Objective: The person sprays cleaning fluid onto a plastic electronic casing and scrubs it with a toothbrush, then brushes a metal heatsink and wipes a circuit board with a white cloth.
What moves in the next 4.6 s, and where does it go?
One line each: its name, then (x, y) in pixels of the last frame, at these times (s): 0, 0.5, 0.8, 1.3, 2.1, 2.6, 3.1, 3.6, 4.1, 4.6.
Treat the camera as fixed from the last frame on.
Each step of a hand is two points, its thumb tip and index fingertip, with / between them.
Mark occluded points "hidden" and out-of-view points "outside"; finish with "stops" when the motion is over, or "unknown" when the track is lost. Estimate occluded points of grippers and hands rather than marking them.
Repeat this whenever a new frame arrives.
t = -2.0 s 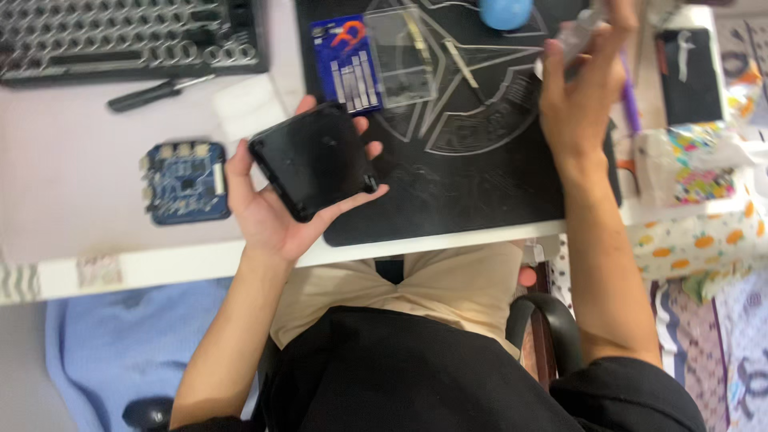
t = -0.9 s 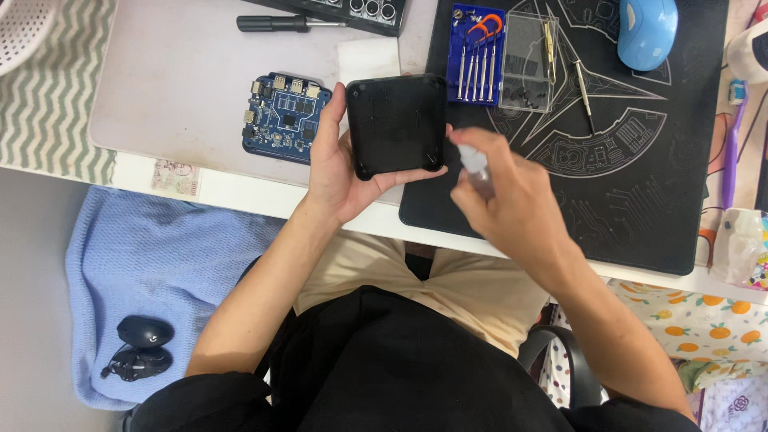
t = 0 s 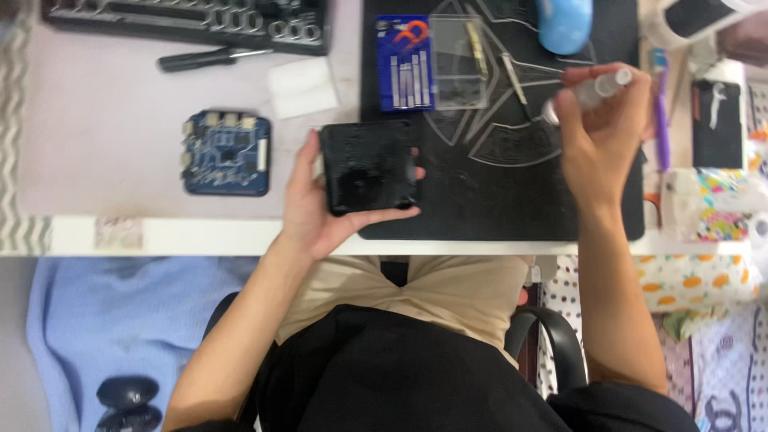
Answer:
black plastic casing: (368, 167) (361, 159) (363, 158) (378, 177) (344, 160) (340, 159) (336, 156) (329, 152) (351, 159) (329, 156)
purple toothbrush: (661, 110) (671, 72) (697, 75) (423, 158) (384, 187) (356, 193) (354, 200) (366, 193) (356, 188) (347, 211)
left hand: (313, 131)/(401, 137) (309, 124)/(390, 130) (307, 123)/(392, 128) (327, 133)/(402, 136) (271, 151)/(319, 118) (273, 156)/(326, 99) (275, 163)/(314, 96) (266, 164)/(305, 97) (271, 134)/(359, 101) (249, 138)/(324, 104)
right hand: (564, 93)/(596, 79) (672, 78)/(670, 96) (684, 95)/(683, 107) (446, 162)/(439, 161) (398, 203)/(405, 212) (375, 202)/(363, 199) (377, 206)/(360, 201) (389, 204)/(375, 195) (379, 196)/(366, 188) (371, 219)/(354, 216)

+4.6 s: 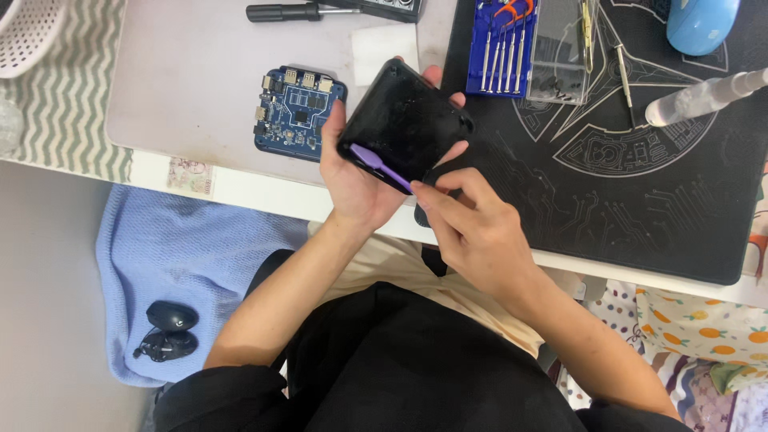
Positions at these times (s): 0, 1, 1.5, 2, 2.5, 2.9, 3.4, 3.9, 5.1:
black plastic casing: (403, 125) (366, 116) (391, 116) (420, 148) (429, 171) (407, 140) (389, 126) (402, 134) (371, 140)
purple toothbrush: (409, 186) (378, 201) (371, 198) (451, 150) (468, 129) (440, 153) (443, 142) (423, 147) (439, 148)
left hand: (328, 94)/(410, 67) (291, 125)/(364, 60) (325, 113)/(386, 51) (364, 94)/(456, 85) (376, 98)/(475, 119) (349, 94)/(440, 77) (320, 113)/(385, 52) (354, 138)/(386, 71) (303, 130)/(359, 54)
right hand: (432, 199)/(415, 192) (399, 215)/(387, 203) (397, 213)/(386, 201) (475, 141)/(468, 150) (485, 117)/(481, 125) (464, 162)/(455, 168) (459, 159)/(457, 156) (440, 159)/(432, 153) (454, 165)/(452, 157)

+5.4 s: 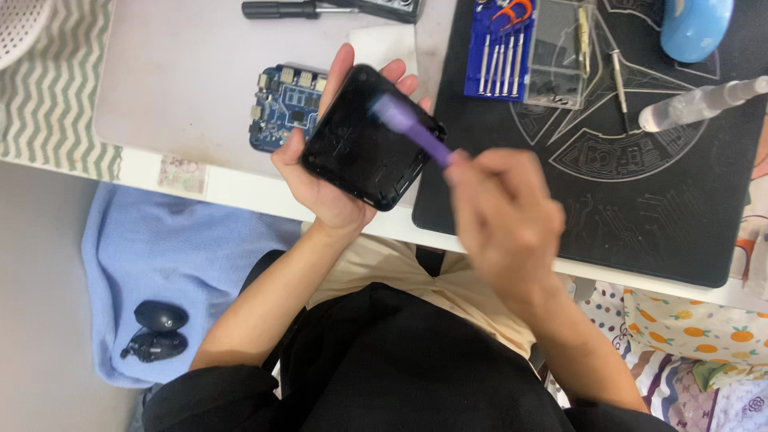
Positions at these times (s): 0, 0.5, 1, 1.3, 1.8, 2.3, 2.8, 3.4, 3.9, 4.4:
black plastic casing: (372, 137) (369, 135) (367, 144) (366, 146) (379, 158) (407, 180) (397, 182) (399, 162) (414, 139) (331, 111)
purple toothbrush: (442, 154) (452, 158) (478, 152) (436, 173) (467, 175) (462, 119) (516, 127) (513, 102) (465, 126) (393, 205)
left hand: (295, 131)/(350, 51) (303, 68)/(403, 53) (308, 61)/(416, 69) (312, 65)/(414, 74) (332, 65)/(431, 104) (364, 85)/(463, 136) (366, 86)/(454, 157) (373, 88)/(448, 106) (366, 105)/(433, 59) (254, 134)/(347, 20)
right hand: (457, 173)/(455, 167) (469, 156)/(467, 159) (491, 145)/(494, 153) (444, 174)/(458, 157) (478, 169)/(483, 168) (467, 112)/(466, 117) (519, 120)/(525, 118) (525, 94)/(525, 98) (486, 120)/(481, 121) (405, 211)/(406, 209)

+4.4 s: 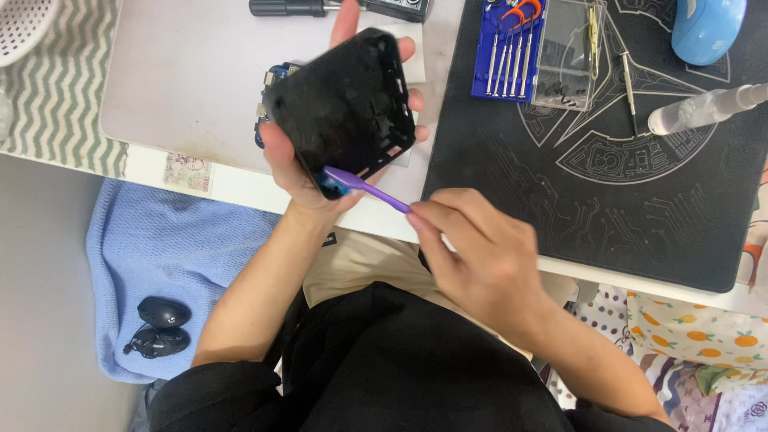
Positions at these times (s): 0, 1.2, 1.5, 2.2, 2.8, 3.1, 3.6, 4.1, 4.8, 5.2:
black plastic casing: (342, 113) (385, 147) (404, 174) (389, 149) (437, 148) (408, 172) (432, 220) (414, 156) (406, 148) (408, 142)
purple toothbrush: (402, 206) (501, 167) (484, 159) (514, 105) (496, 143) (457, 137) (438, 216) (428, 187) (442, 169) (414, 175)
left hand: (267, 135)/(359, 22) (373, 88)/(442, 113) (411, 125)/(463, 134) (378, 86)/(445, 114) (384, 82)/(430, 73) (322, 119)/(462, 127) (358, 126)/(430, 97) (372, 102)/(473, 103) (337, 133)/(437, 64) (338, 132)/(433, 54)
right hand: (414, 213)/(415, 211) (523, 140)/(521, 162) (485, 131)/(498, 145) (517, 88)/(543, 92) (478, 163)/(460, 131) (462, 177)/(453, 126) (422, 237)/(447, 196) (424, 195)/(449, 156) (455, 194)/(455, 198) (443, 207)/(429, 177)

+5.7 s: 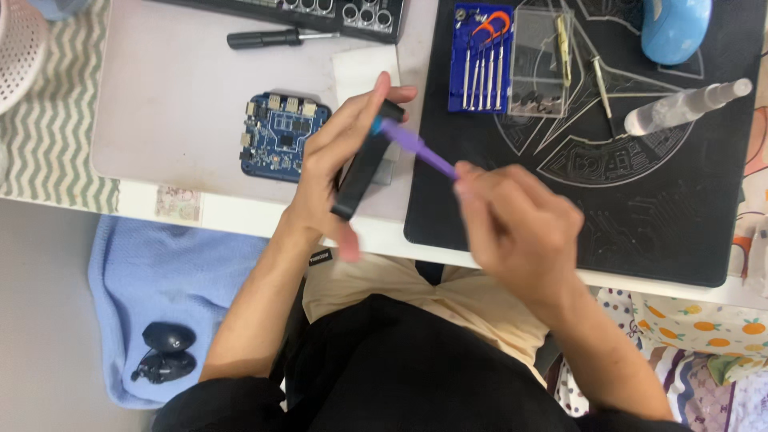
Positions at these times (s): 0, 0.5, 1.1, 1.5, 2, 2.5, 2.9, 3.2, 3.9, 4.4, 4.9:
black plastic casing: (366, 161) (369, 175) (376, 175) (362, 154) (356, 142) (365, 132) (360, 129) (368, 136) (386, 146) (378, 143) (372, 144)
clear spray bottle: (683, 108) (683, 108) (683, 108) (683, 108) (683, 108) (683, 108) (681, 98) (623, 140) (723, 115) (698, 113) (698, 113)
purple toothbrush: (446, 168) (409, 223) (442, 170) (428, 163) (384, 211) (585, 179) (531, 186) (531, 186) (531, 186) (526, 187) (434, 173)
left hand: (344, 263)/(385, 84) (369, 268)/(395, 108) (268, 157)/(413, 100) (247, 145)/(377, 69) (235, 137)/(360, 56) (253, 110)/(382, 52) (271, 103)/(366, 57) (276, 112)/(375, 62) (291, 110)/(412, 71) (283, 113)/(397, 66) (276, 121)/(382, 70)
right hand: (466, 180)/(467, 197) (435, 232)/(428, 217) (455, 187)/(453, 182) (448, 180)/(444, 168) (419, 225)/(396, 209) (580, 188)/(582, 169) (634, 94)/(759, 52) (585, 141)/(636, 105) (720, 94)/(739, 92) (541, 191)/(542, 182) (458, 194)/(464, 194)

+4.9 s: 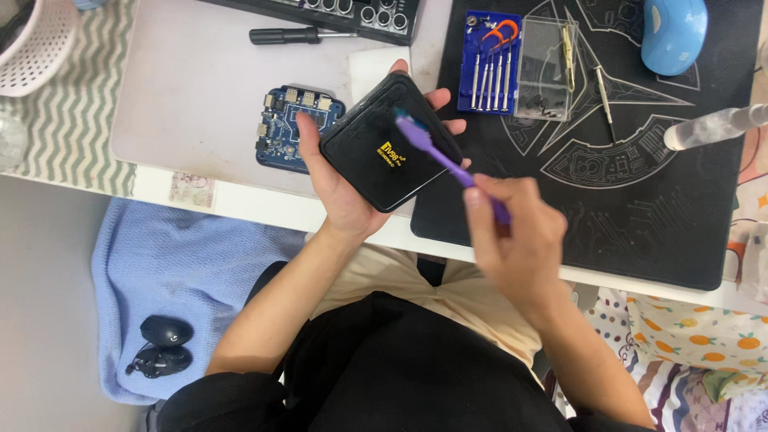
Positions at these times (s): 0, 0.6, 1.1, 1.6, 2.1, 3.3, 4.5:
black plastic casing: (391, 142) (373, 140) (381, 119) (367, 105) (352, 98) (348, 98) (356, 170)
purple toothbrush: (457, 172) (436, 155) (389, 177) (421, 137) (433, 134) (438, 154) (414, 208)
left hand: (301, 114)/(404, 71) (290, 123)/(386, 67) (307, 100)/(376, 47) (286, 91)/(354, 36) (268, 79)/(348, 29) (302, 80)/(342, 59) (353, 126)/(369, 147)
right hand: (472, 195)/(478, 194) (457, 187)/(464, 185) (409, 191)/(408, 183) (444, 157)/(476, 189) (457, 149)/(483, 196) (455, 170)/(466, 179) (452, 197)/(491, 237)

